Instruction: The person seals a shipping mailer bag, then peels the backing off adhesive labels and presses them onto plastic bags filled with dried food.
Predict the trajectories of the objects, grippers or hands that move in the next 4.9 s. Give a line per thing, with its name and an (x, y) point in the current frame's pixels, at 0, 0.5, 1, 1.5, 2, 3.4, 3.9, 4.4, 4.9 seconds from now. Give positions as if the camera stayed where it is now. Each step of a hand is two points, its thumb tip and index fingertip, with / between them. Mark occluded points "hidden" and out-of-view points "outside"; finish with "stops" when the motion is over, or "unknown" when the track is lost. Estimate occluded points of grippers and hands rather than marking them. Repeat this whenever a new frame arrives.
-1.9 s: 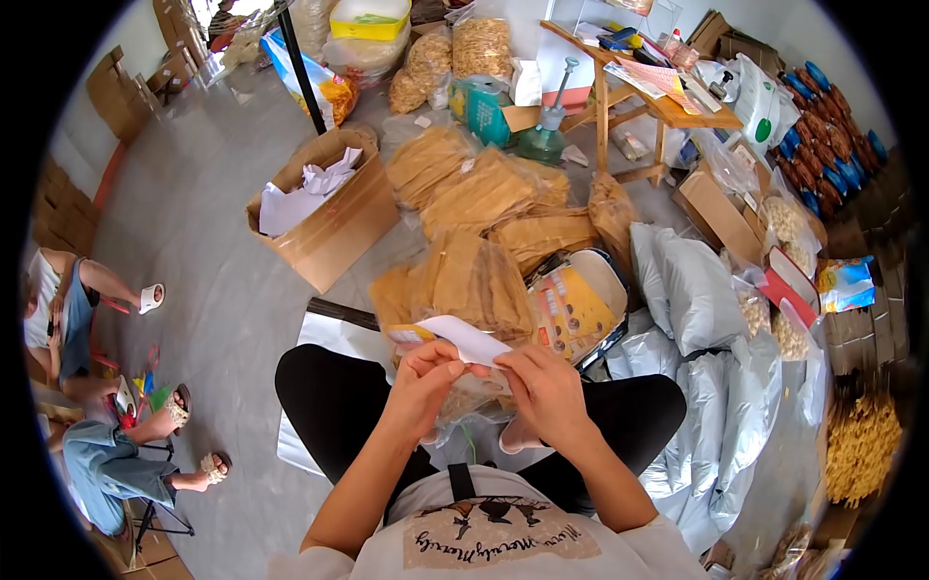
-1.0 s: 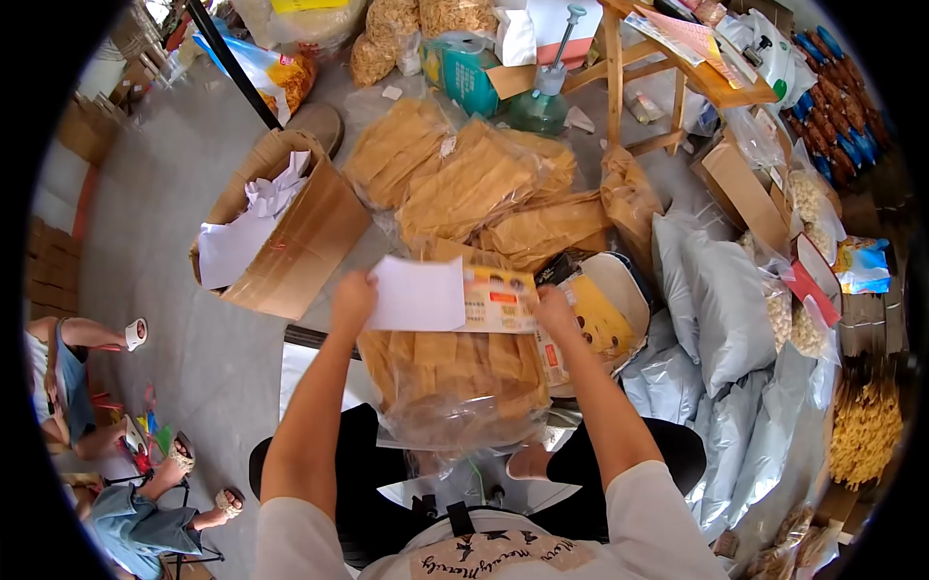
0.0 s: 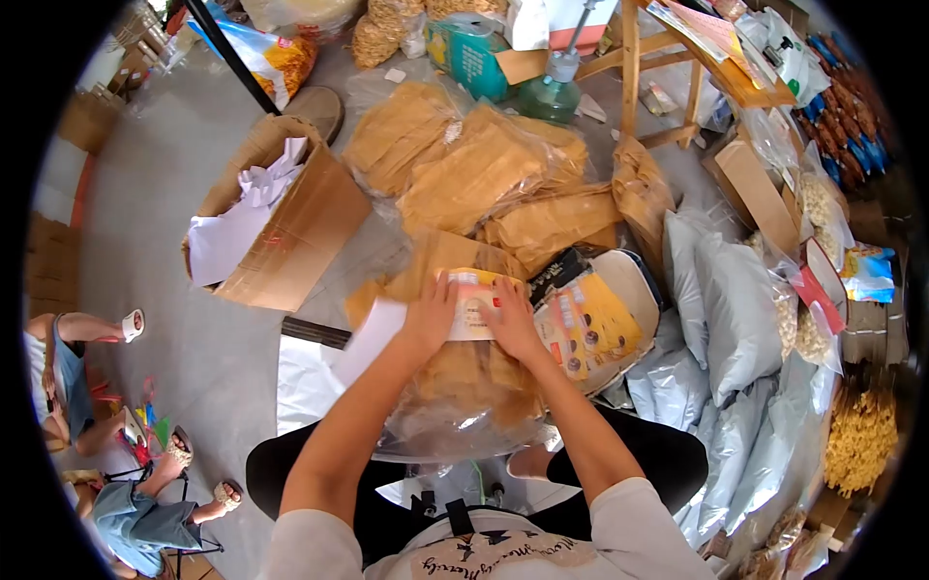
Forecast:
clear bag of dried tofu sheets: (464, 355) (464, 355) (484, 321) (479, 370) hidden hidden hidden hidden hidden
clear bag of dried tofu sheets: (372, 297) (372, 297) (385, 338) (401, 383) (449, 526) (440, 407) stops
yellow and white printed label: (472, 304) (480, 305) (489, 289) hidden hidden hidden hidden hidden hidden
yellow and white printed label: (586, 323) (586, 325) (601, 282) (508, 332) hidden (449, 522) (444, 539) (431, 514) (432, 511)
white label backing sheet: (369, 342) (375, 376) (399, 410) (347, 446) outside (456, 575) (455, 578) (475, 574) (469, 576)
left hand: (441, 305)/(449, 286) (364, 347)/(367, 343) (416, 384)/(405, 383) (374, 392)/(376, 396) (252, 551)/(270, 521) (451, 511)/(451, 506) (452, 520)/(456, 518) (466, 510)/(468, 505) (470, 512)/(473, 505)
right hand: (485, 310)/(500, 280) (569, 362)/(585, 355) (595, 310)/(601, 306) (514, 383)/(504, 370) (549, 390)/(547, 384) (475, 501)/(455, 489) (468, 543)/(464, 526) (482, 523)/(489, 521) (485, 524)/(494, 521)

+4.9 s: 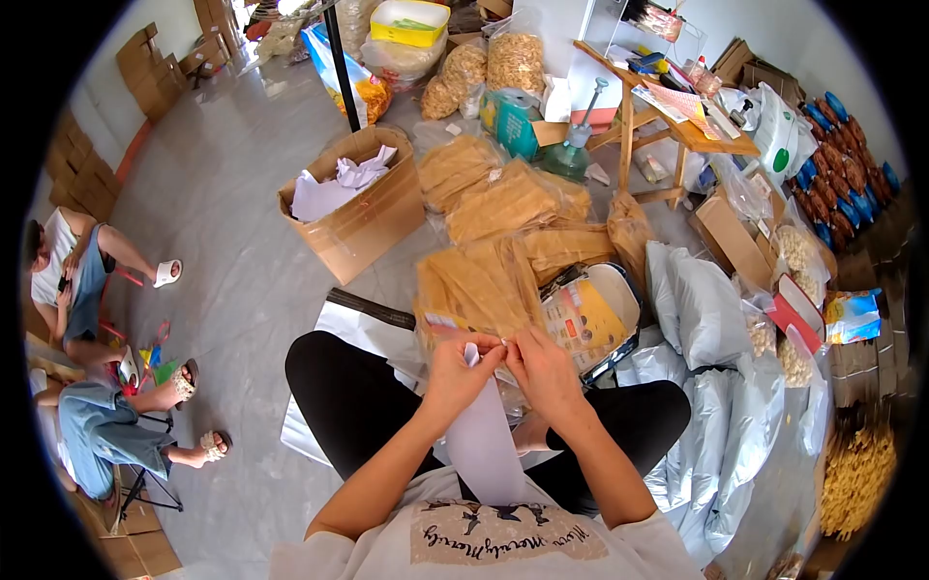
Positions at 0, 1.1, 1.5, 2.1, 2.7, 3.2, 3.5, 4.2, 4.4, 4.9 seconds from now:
yellow and white printed label: (472, 338) (470, 332) (470, 336) (456, 337) (415, 289) (479, 272) (485, 297) (477, 298) (487, 288) (488, 291)
white label backing sheet: (483, 439) (481, 443) (484, 442) (459, 424) (437, 406) (411, 348) (422, 391) (422, 396) (414, 395) (421, 387)
white label backing sheet: hidden hidden hidden (476, 325) (449, 299) (436, 286) (443, 319) (426, 331) (409, 338) (475, 356)
left hand: (498, 349)/(500, 349) (493, 356)/(494, 360) (498, 359)/(498, 362) (460, 336)/(464, 335) (431, 297)/(438, 295) (397, 278)/(391, 280) (414, 336)/(407, 336) (404, 350)/(395, 343) (377, 349)/(374, 343) (438, 322)/(446, 300)
right hand: (511, 349)/(518, 346) (505, 355)/(510, 351) (508, 358)/(513, 354) (521, 323)/(527, 312) (470, 287)/(474, 297) (519, 264)/(526, 264) (520, 285)/(532, 266) (480, 281)/(488, 252) (445, 314)/(439, 294) (509, 304)/(526, 285)

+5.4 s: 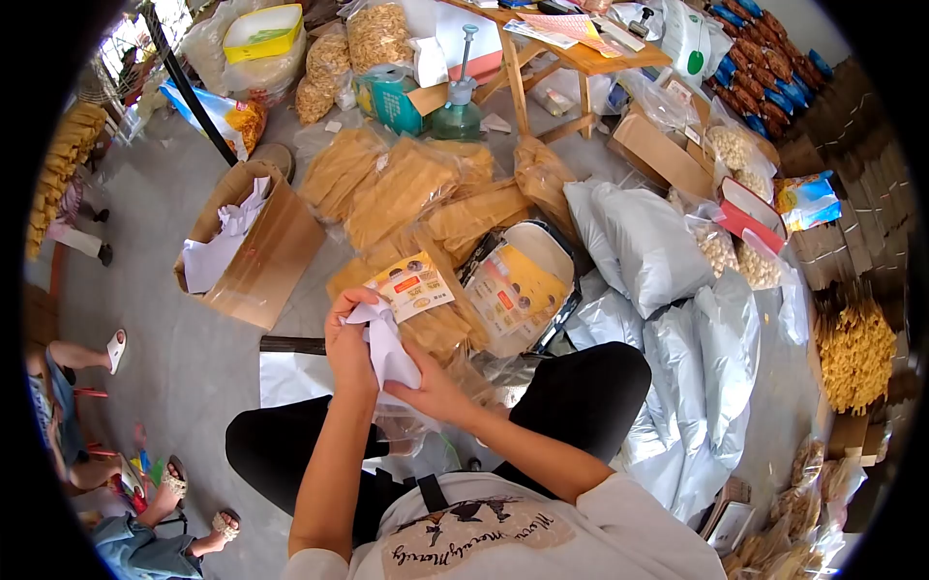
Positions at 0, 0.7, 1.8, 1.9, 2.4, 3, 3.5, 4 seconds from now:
clear bag of dried tofu sheets: (396, 191) (396, 191) (396, 191) (396, 191) (396, 191) (396, 191) (398, 190) (388, 172)
white label backing sheet: (386, 348) (402, 333) (247, 198) (247, 198) hidden hidden hidden hidden
white label backing sheet: (383, 336) (395, 325) (250, 193) (250, 193) hidden hidden hidden hidden
left hand: (371, 313)/(371, 302) (422, 335)/(410, 322) (281, 211)/(272, 190) (348, 231)/(343, 203) (428, 285)/(416, 256) (426, 287)/(415, 261) stops
right hand: (382, 391)/(385, 336) (426, 389)/(430, 349) (451, 333)/(440, 308) (458, 324)/(446, 297) (483, 224)/(483, 209) (456, 227)/(463, 230) (443, 182)/(445, 182) (418, 159)/(412, 162)

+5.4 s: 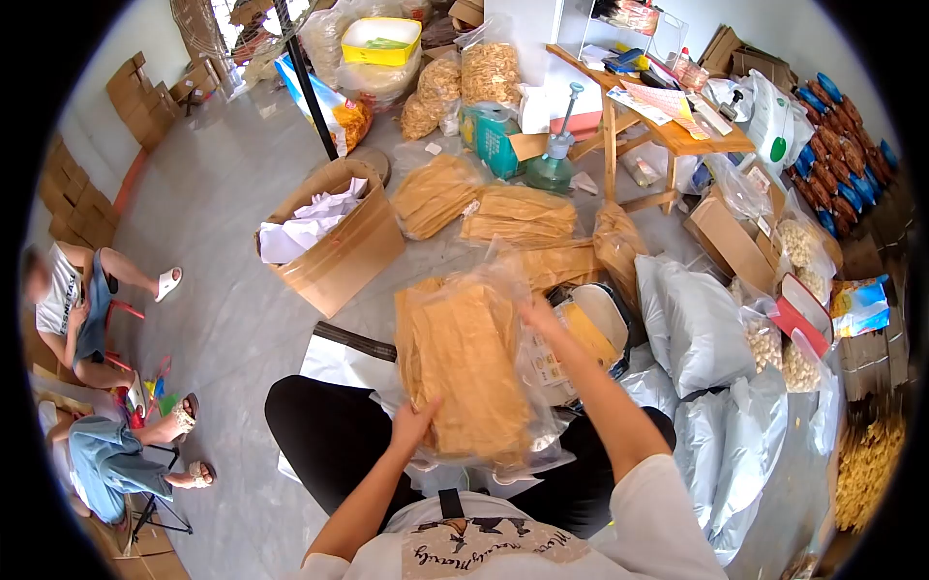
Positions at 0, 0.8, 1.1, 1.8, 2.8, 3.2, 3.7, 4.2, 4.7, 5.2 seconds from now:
clear bag of dried tofu sheets: (467, 365) (468, 350) (455, 343) stops
yellow and white printed label: (575, 344) (575, 344) (568, 346) (568, 341) (432, 429) (383, 418) (395, 413) (408, 407) (421, 401) (417, 406)
left hand: (437, 402)/(426, 405) (476, 397)/(447, 355) (475, 401)/(444, 359) (475, 397)/(446, 354) (451, 390)/(449, 374) (413, 392)/(410, 387) (414, 384)/(421, 391) (439, 395)/(447, 397) (455, 409)/(462, 408) (463, 412)/(469, 411)
right hand: (515, 299)/(521, 305) (530, 316)/(535, 318) (569, 355)/(579, 360) (590, 343)/(597, 346) (482, 390)/(477, 373) (441, 400)/(435, 384) (434, 404)/(422, 386) (447, 400)/(452, 398) (467, 413)/(472, 411) (470, 411)/(482, 408)

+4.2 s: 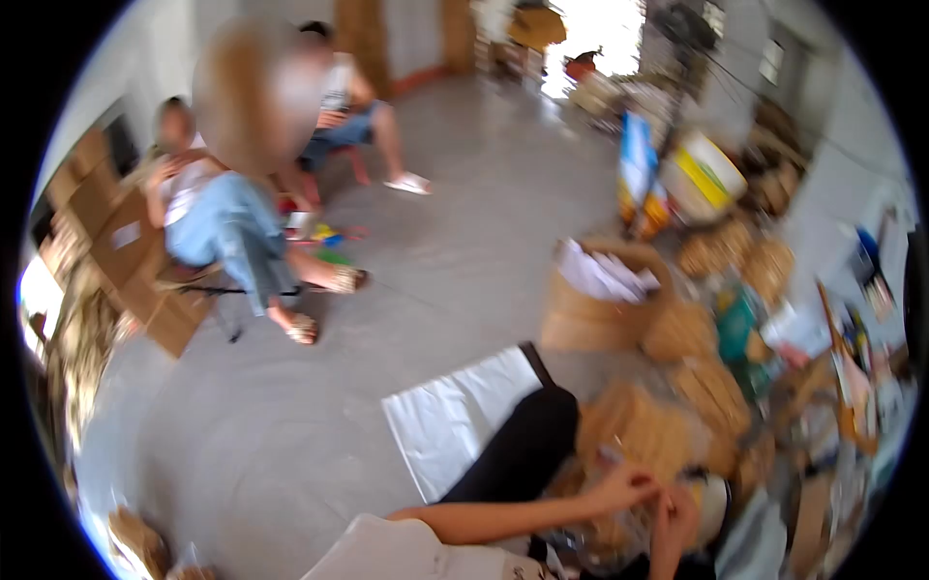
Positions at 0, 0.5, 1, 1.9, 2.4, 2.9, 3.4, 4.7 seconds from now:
yellow and white printed label: (631, 476) (641, 479) (630, 479) (634, 487) (655, 475) (626, 453) (634, 463) (627, 461)
white label backing sheet: hidden hidden hidden (663, 505) (682, 480) (633, 456) (601, 439) (584, 396)
left hand: (658, 484)/(655, 488) (651, 500)/(652, 502) (651, 505)/(652, 507) (649, 504)/(648, 506) (661, 484)/(664, 485) (641, 448)/(652, 453) (586, 417)/(579, 413) (562, 362)/(570, 360)
right hand: (666, 490)/(664, 492) (662, 507)/(662, 508) (657, 507)/(663, 511) (663, 509)/(660, 511) (670, 509)/(673, 503) (664, 487)/(663, 483) (670, 483)/(675, 480) (656, 475)/(676, 466)

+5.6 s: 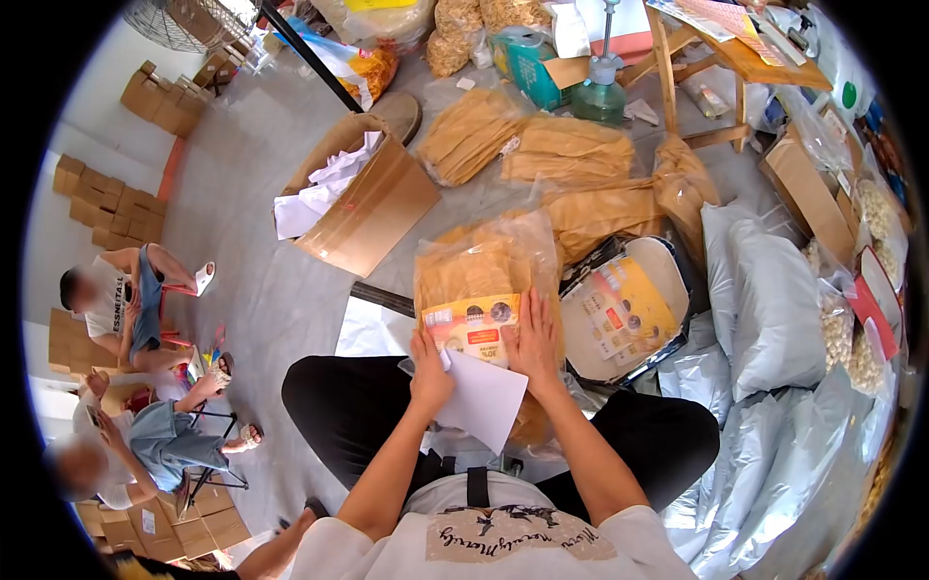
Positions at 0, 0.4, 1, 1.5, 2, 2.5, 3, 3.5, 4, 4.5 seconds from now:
clear bag of dried tofu sheets: (599, 213) (599, 213) (599, 213) (599, 213) (599, 213) (599, 213) (599, 213) (586, 201) (572, 167) (328, 273)
white label backing sheet: (479, 397) (475, 393) (464, 345) (444, 357) (409, 353) (294, 160) (335, 172) stops
left hand: (442, 371)/(422, 328) (436, 367)/(422, 328) (401, 361)/(405, 321) (387, 338)/(391, 354) (345, 333)/(368, 326) (305, 154)/(277, 151) (522, 278)/(517, 240) (527, 272)/(522, 244) (509, 283)/(508, 250) (391, 317)/(413, 302)
right hand: (504, 329)/(527, 295) (505, 330)/(527, 295) (504, 335)/(528, 292) (453, 368)/(459, 338) (391, 389)/(394, 344) (551, 251)/(558, 218) (600, 224)/(616, 210) (551, 220)/(555, 203) (623, 153)/(627, 152) (372, 101)/(333, 102)

